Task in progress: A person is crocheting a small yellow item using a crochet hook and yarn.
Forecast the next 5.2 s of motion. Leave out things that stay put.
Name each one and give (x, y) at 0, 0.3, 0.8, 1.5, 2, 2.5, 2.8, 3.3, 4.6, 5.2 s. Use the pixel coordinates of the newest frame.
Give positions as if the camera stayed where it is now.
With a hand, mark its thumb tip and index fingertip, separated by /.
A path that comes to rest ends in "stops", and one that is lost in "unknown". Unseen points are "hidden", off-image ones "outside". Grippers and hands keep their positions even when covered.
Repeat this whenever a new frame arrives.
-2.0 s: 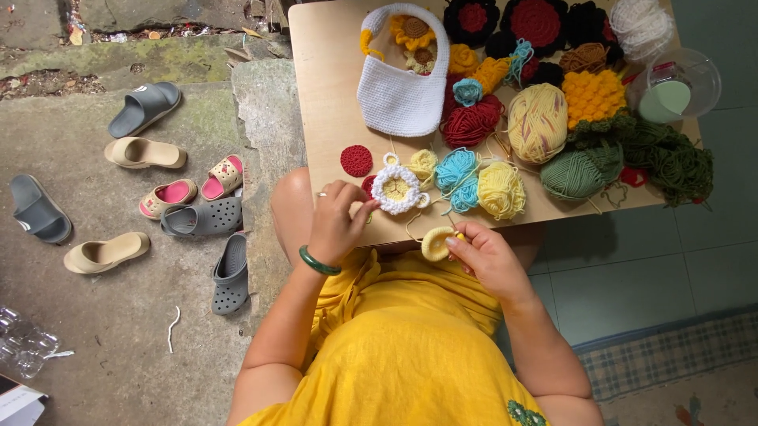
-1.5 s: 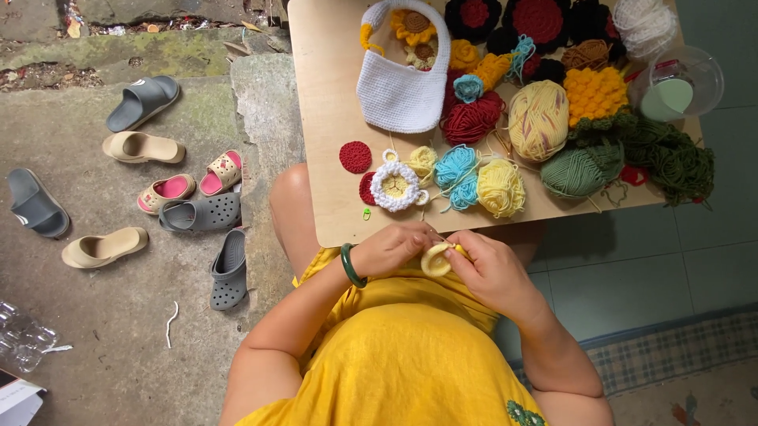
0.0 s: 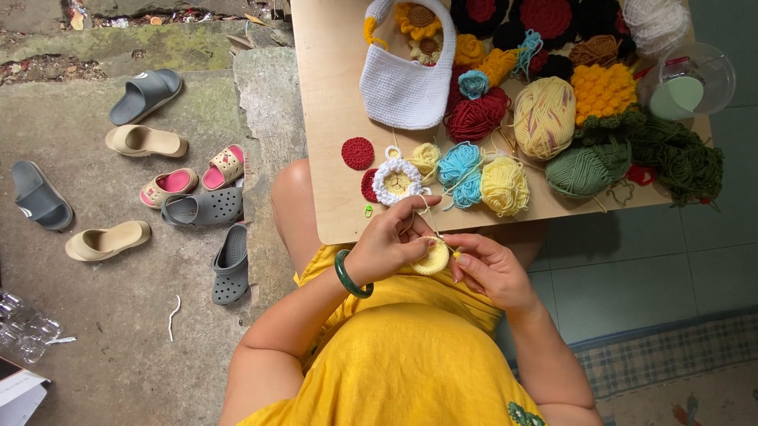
small pale yellow crochet piece: (432, 258) (432, 264) (436, 251) (437, 244) (439, 238) (437, 236) (435, 240) (438, 245) (445, 242) (437, 253)
yellow-handled crochet hook: (457, 254) (456, 253) (454, 252) (452, 249) (452, 244) (452, 242) hidden hidden (468, 250) (473, 260)
left hand: (432, 245)/(440, 198) (430, 247)/(444, 204) (428, 238)/(435, 195) (427, 231)/(428, 200) (430, 225)/(421, 189) (438, 229)/(413, 171) (432, 228)/(416, 167) (432, 237)/(452, 187) (441, 231)/(445, 177) (439, 237)/(463, 186)
right hand: (460, 258)/(445, 236) (465, 263)/(441, 247) (461, 258)/(441, 238) (454, 251)/(442, 229) (453, 245)/(445, 218) (453, 241)/(449, 223) (453, 242)/(441, 221) (467, 256)/(446, 232) (472, 252)/(459, 224) (473, 262)/(455, 235)

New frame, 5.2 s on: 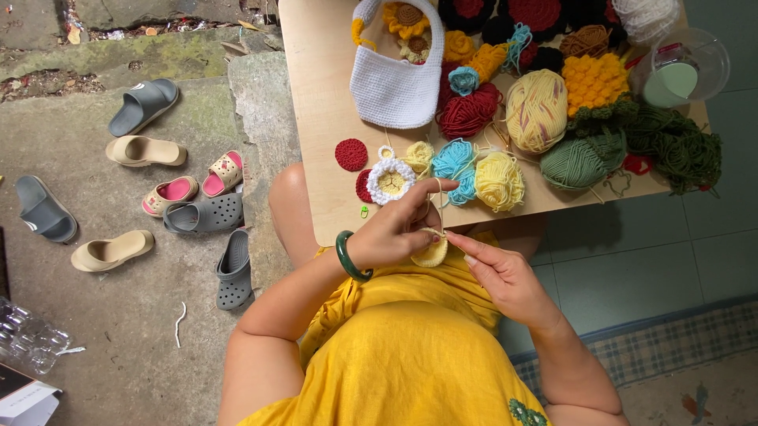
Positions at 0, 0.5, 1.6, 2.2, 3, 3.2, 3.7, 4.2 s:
small pale yellow crochet piece: (431, 251) (434, 244) (418, 250) (440, 250) (453, 232) (442, 236) (438, 245) (434, 247)
yellow-handled crochet hook: (468, 257) (467, 251) (465, 260) (482, 262) (474, 246) (470, 244) (475, 253) (480, 269)
left hand: (433, 235)/(454, 183) (448, 239)/(453, 181) (431, 251)/(463, 215) (454, 256)/(473, 202) (461, 228)/(455, 176) (455, 232)/(451, 169) (454, 244)/(458, 177) (447, 246)/(463, 194)
right hand: (468, 259)/(448, 232) (472, 253)/(457, 225) (470, 267)/(454, 256) (488, 260)/(471, 241) (480, 239)/(471, 211) (475, 245)/(467, 220) (476, 257)/(469, 231) (487, 266)/(473, 259)

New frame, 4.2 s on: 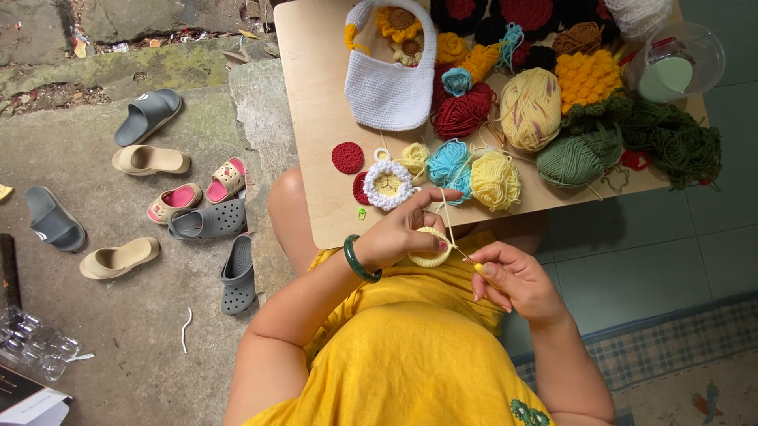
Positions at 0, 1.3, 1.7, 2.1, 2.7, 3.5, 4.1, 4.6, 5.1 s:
small pale yellow crochet piece: (431, 247) (441, 262) (444, 253) (449, 240) (446, 231) (442, 231) (439, 232) (446, 230) (431, 232)
yellow-handled crochet hook: (478, 269) hidden hidden (465, 247) (464, 255) (468, 248) (471, 243) (468, 243) (466, 250)
left hand: (444, 246)/(459, 194) (440, 249)/(452, 188) (438, 245)/(449, 187) (439, 229)/(435, 177) (443, 225)/(411, 167) (433, 225)/(436, 165) (446, 230)/(446, 161) (451, 227)/(448, 171) (437, 233)/(443, 177)
right hand: (486, 265)/(471, 258) (481, 262)/(456, 248) (483, 263)/(455, 241) (467, 247)/(453, 224) (464, 237)/(456, 215) (467, 244)/(446, 218) (475, 243)/(463, 217) (473, 236)/(467, 206) (466, 250)/(459, 232)

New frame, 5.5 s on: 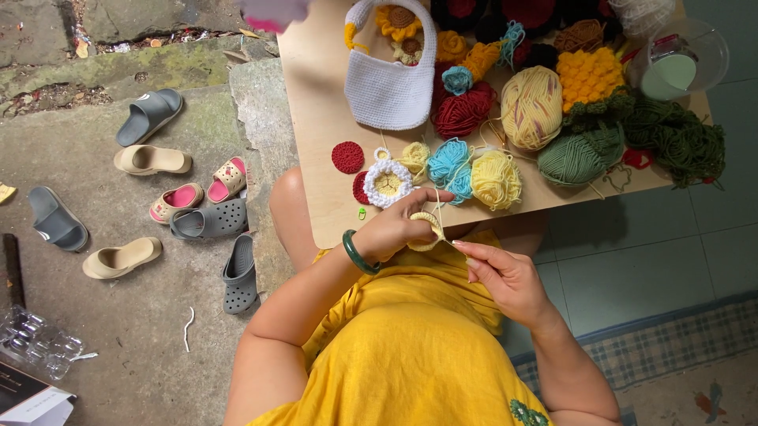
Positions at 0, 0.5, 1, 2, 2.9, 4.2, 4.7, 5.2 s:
small pale yellow crochet piece: (424, 232) (429, 240) (367, 199) (375, 220) (415, 242) (419, 254) stops
yellow-handled crochet hook: (469, 257) (465, 238) (420, 156) (404, 172) (465, 205) (473, 228) stops
small green stitch marker: (362, 214) (362, 214) hidden hidden hidden (440, 222) stops
left hand: (431, 232)/(453, 194) (442, 240)/(451, 213) (366, 172)/(371, 172) (376, 198)/(374, 200) (420, 214)/(420, 220) (426, 228)/(427, 235) stops
right hand: (469, 259)/(456, 245) (464, 241)/(462, 230) (418, 213)/(423, 206) (418, 219)/(414, 215) (444, 219)/(443, 222) (445, 226)/(445, 227) stops

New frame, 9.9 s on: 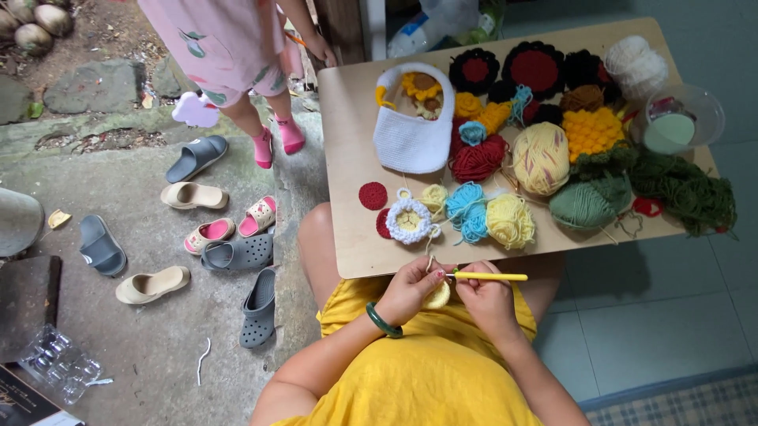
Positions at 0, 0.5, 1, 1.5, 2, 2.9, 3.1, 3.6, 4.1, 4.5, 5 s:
small pale yellow crochet piece: (437, 295) (436, 295) (434, 294) (433, 293) (434, 293) (437, 295) (437, 295) (435, 292) (423, 254) (427, 254) (428, 257)
yellow-handled crochet hook: (488, 276) (488, 275) (485, 273) (486, 273) (486, 273) (490, 277) (490, 277) (488, 275) (467, 219) (473, 228) (478, 238)
small green stitch marker: hidden hidden hidden hidden hidden hidden (451, 279) (449, 279) (454, 263) (437, 247) (440, 247)
left hand: (442, 269)/(443, 276) (442, 269)/(442, 275) (440, 268)/(440, 274) (439, 268)/(440, 275) (439, 268)/(441, 274) (443, 271)/(444, 278) (443, 271)/(444, 278) (439, 270)/(441, 277) (418, 229)/(423, 234) (422, 233)/(426, 239) (418, 234)/(428, 241)
right hand: (462, 280)/(464, 279) (461, 280)/(462, 279) (459, 280)/(461, 281) (458, 280)/(460, 282) (458, 281)/(460, 283) (458, 280)/(461, 285) (459, 282)/(462, 286) (455, 282)/(458, 283) (454, 265)/(457, 269) (438, 251)/(439, 253) (440, 257)/(440, 263)

